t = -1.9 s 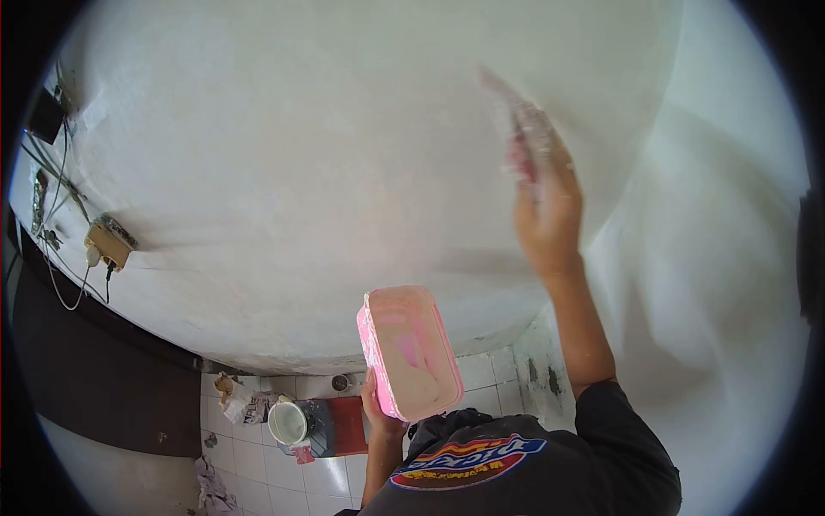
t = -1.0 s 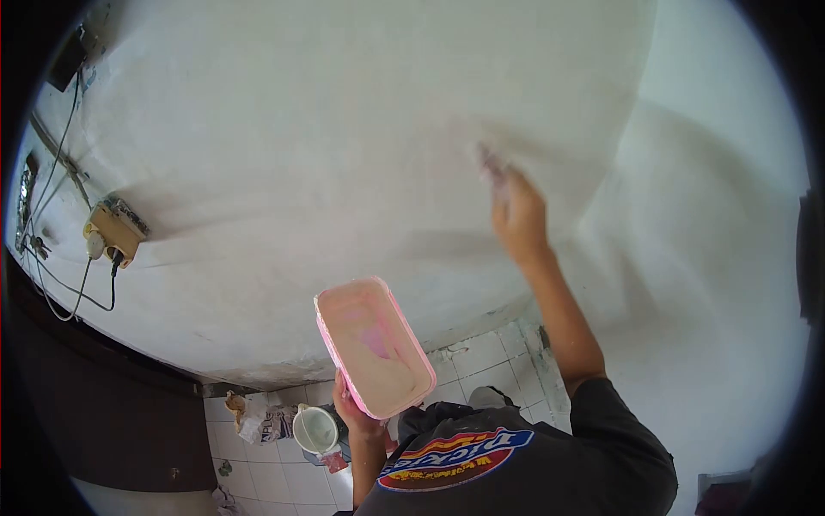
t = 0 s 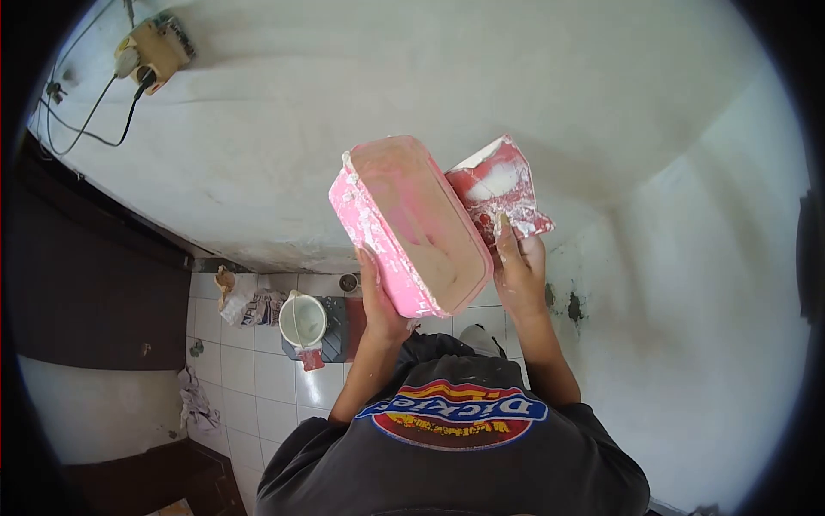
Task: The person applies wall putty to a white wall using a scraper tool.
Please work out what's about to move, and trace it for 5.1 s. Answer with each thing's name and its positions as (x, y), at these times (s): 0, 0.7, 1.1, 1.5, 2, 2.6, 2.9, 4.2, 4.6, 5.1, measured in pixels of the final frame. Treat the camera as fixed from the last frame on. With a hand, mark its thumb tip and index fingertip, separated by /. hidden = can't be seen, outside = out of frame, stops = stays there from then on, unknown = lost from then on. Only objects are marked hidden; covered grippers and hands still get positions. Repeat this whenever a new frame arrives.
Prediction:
pink plastic putty tub: (410, 227) (409, 230) (409, 231) (410, 243) (416, 247) (399, 235) (388, 236) (393, 248) stops
red putty scraper: (499, 191) (487, 202) (479, 218) (486, 194) (493, 193) (462, 278) (505, 230) (557, 20) (589, 44) (569, 51)
right hand: (503, 226)/(484, 227) (486, 235)/(472, 220) (466, 253)/(463, 223) (503, 204)/(503, 195) (510, 182)/(507, 159) (467, 261)/(455, 252) (522, 225)/(509, 211) (568, 55)/(576, 25) (591, 71)/(594, 42) (571, 81)/(573, 45)

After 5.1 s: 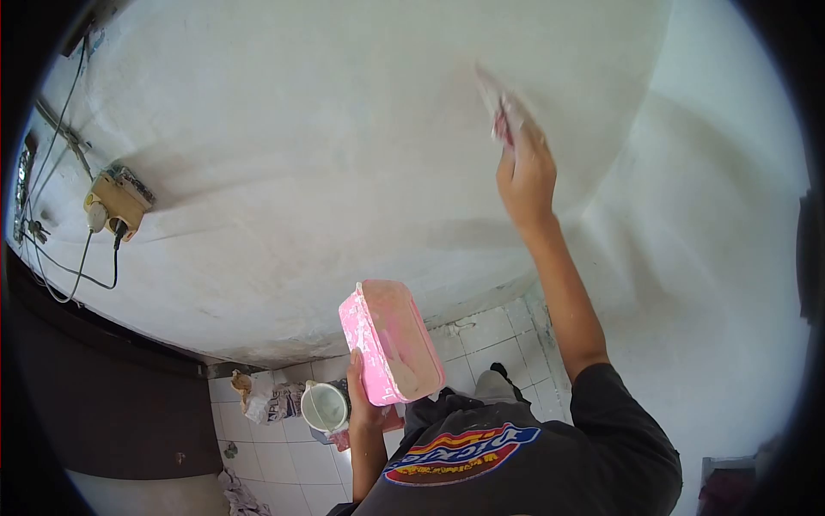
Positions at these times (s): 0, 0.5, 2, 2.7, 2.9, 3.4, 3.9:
pink plastic putty tub: (392, 342) (390, 344) hidden (385, 349) (371, 351) (326, 365) (339, 360)
red putty scraper: (499, 110) (499, 140) (456, 116) (414, 185) (404, 198) (378, 245) (405, 290)
right hand: (509, 139)/(501, 102) (499, 168)/(494, 135) (472, 148)/(456, 115) (430, 207)/(416, 180) (426, 219)/(407, 192) (396, 260)/(379, 239) (425, 282)/(416, 271)

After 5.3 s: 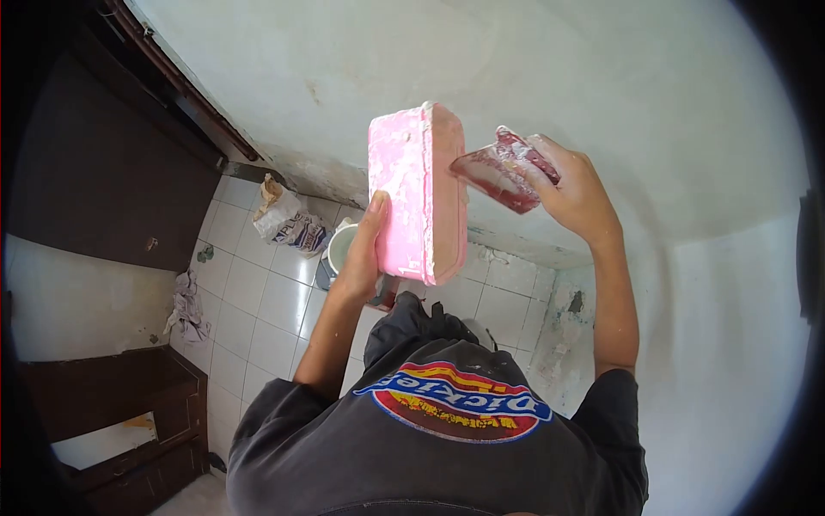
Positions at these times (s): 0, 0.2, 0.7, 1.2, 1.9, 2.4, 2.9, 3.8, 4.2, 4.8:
pink plastic putty tub: (416, 193) (396, 175) (387, 180) (372, 193) (373, 197) (377, 198) (372, 174) (400, 165) (407, 178) (407, 187)
red putty scraper: (505, 172) (454, 198) (544, 133) (489, 94) (566, 53) (558, 62) (536, 77) (413, 165) (412, 170) (464, 189)
left hand: (372, 197)/(395, 185) (359, 168)/(386, 176) (346, 179)/(371, 174) (332, 190)/(356, 187) (330, 195)/(353, 193) (334, 197)/(359, 190) (323, 183)/(357, 168) (357, 173)/(397, 155) (365, 180)/(401, 165) (360, 178)/(399, 171)
right hand: (524, 164)/(526, 150) (462, 187)/(461, 177) (562, 132)/(562, 122) (490, 124)/(494, 92) (563, 78)/(568, 48) (559, 83)/(561, 55) (538, 102)/(536, 73) (426, 189)/(439, 169) (431, 182)/(442, 164) (478, 179)/(485, 174)

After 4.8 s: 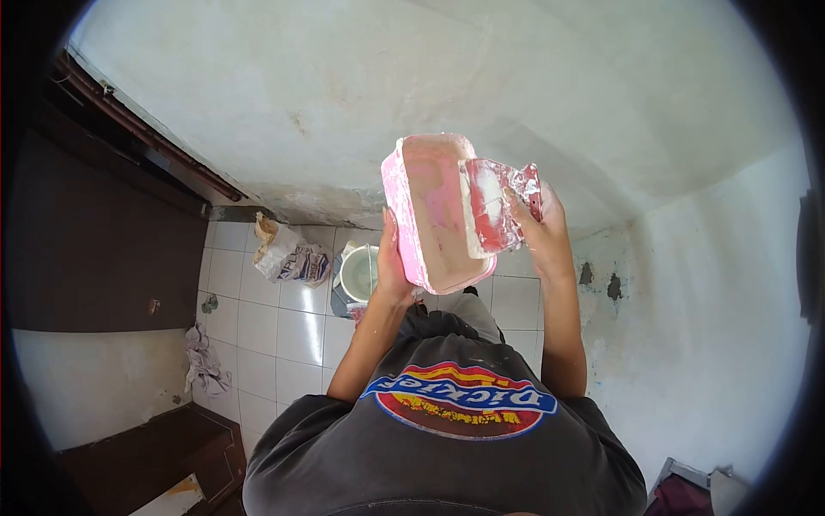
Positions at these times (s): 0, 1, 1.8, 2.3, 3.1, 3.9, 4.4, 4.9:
pink plastic putty tub: (437, 213) (427, 208) (434, 203) (424, 201) (421, 203) (416, 215) (417, 228) (419, 233)
red putty scraper: (498, 206) (530, 182) (488, 219) (530, 197) (482, 231) (545, 170) (541, 42) (580, 12)
left hand: (386, 213)/(423, 196) (373, 209)/(407, 195) (370, 199)/(421, 193) (360, 197)/(395, 185) (392, 180)/(418, 186) (375, 210)/(404, 210) (373, 224)/(402, 218) (376, 232)/(403, 224)
right hand: (511, 194)/(515, 186) (546, 193)/(545, 170) (497, 245)/(495, 217) (549, 207)/(549, 193) (495, 212)/(488, 191) (559, 177)/(550, 161) (538, 70)/(546, 42) (575, 43)/(590, 21)

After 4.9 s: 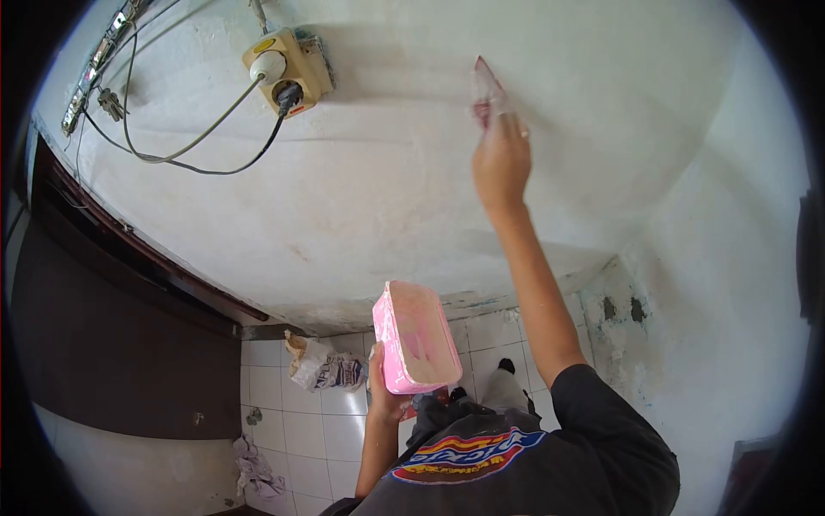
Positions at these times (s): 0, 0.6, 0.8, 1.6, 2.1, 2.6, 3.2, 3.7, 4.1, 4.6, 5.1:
pink plastic putty tub: (416, 338) (388, 341) (387, 337) (392, 334) (384, 350) (378, 329) (390, 334) (383, 348) (382, 346) (381, 336) (380, 372)
red putty scraper: (487, 95) (422, 235) (442, 240) (420, 88) (406, 211) (423, 236) (431, 87) (431, 217) (438, 251) (442, 285) (461, 270)
left hand: (379, 346)/(403, 333) (351, 360)/(376, 337) (349, 354)/(375, 330) (353, 354)/(379, 329) (349, 371)/(372, 348) (341, 353)/(360, 327) (351, 355)/(373, 329) (346, 370)/(368, 344) (345, 367)/(363, 342) (342, 360)/(364, 336) (345, 392)/(365, 369)
right hand: (493, 128)/(499, 100) (444, 230)/(436, 226) (464, 247)/(452, 240) (450, 115)/(441, 82) (425, 230)/(419, 211) (442, 253)/(435, 237) (456, 114)/(447, 87) (445, 228)/(439, 215) (454, 257)/(447, 246) (453, 307)/(440, 300) (471, 274)/(466, 266)

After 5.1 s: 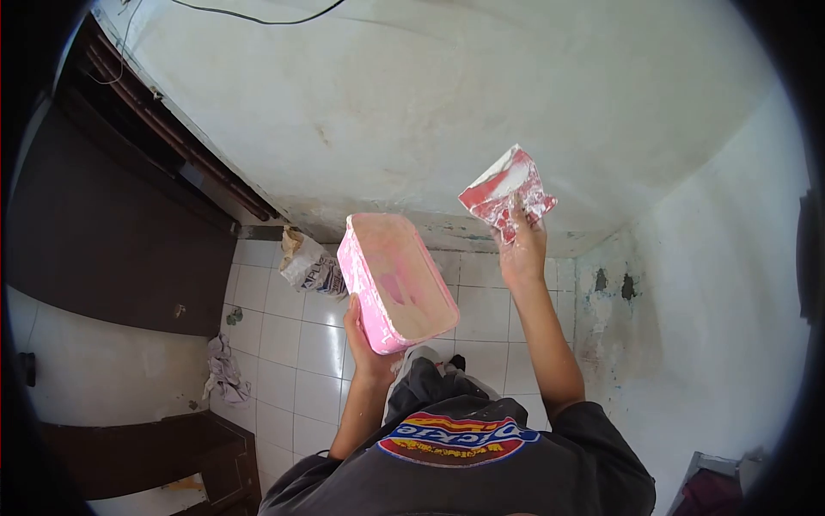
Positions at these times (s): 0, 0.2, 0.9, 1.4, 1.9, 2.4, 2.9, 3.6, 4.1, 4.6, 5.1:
pink plastic putty tub: (397, 283) (367, 295) (255, 253) (264, 247) (266, 252) (255, 259) (254, 265) (255, 265) (245, 261) stops
red putty scraper: (507, 193) (511, 129) (434, 73) (438, 61) (405, 29) (375, 35) (403, 16) (418, 101) (383, 94) (433, 85) (414, 99)
left hand: (354, 299)/(380, 277) (320, 312)/(351, 288) (220, 261)/(244, 246) (229, 254)/(255, 241) (230, 262)/(256, 246) (223, 267)/(248, 252) (221, 274)/(248, 258) (223, 279)/(248, 261) (216, 275)/(238, 255) (213, 278)/(240, 256) (217, 273)/(244, 250)
right hand: (517, 200)/(512, 192) (514, 144)/(506, 140) (425, 86)/(435, 70) (432, 68)/(441, 48) (407, 58)/(412, 29) (389, 57)/(378, 30) (411, 41)/(402, 14) (431, 118)/(423, 92) (393, 111)/(384, 87) (448, 103)/(437, 77) (431, 113)/(420, 92)

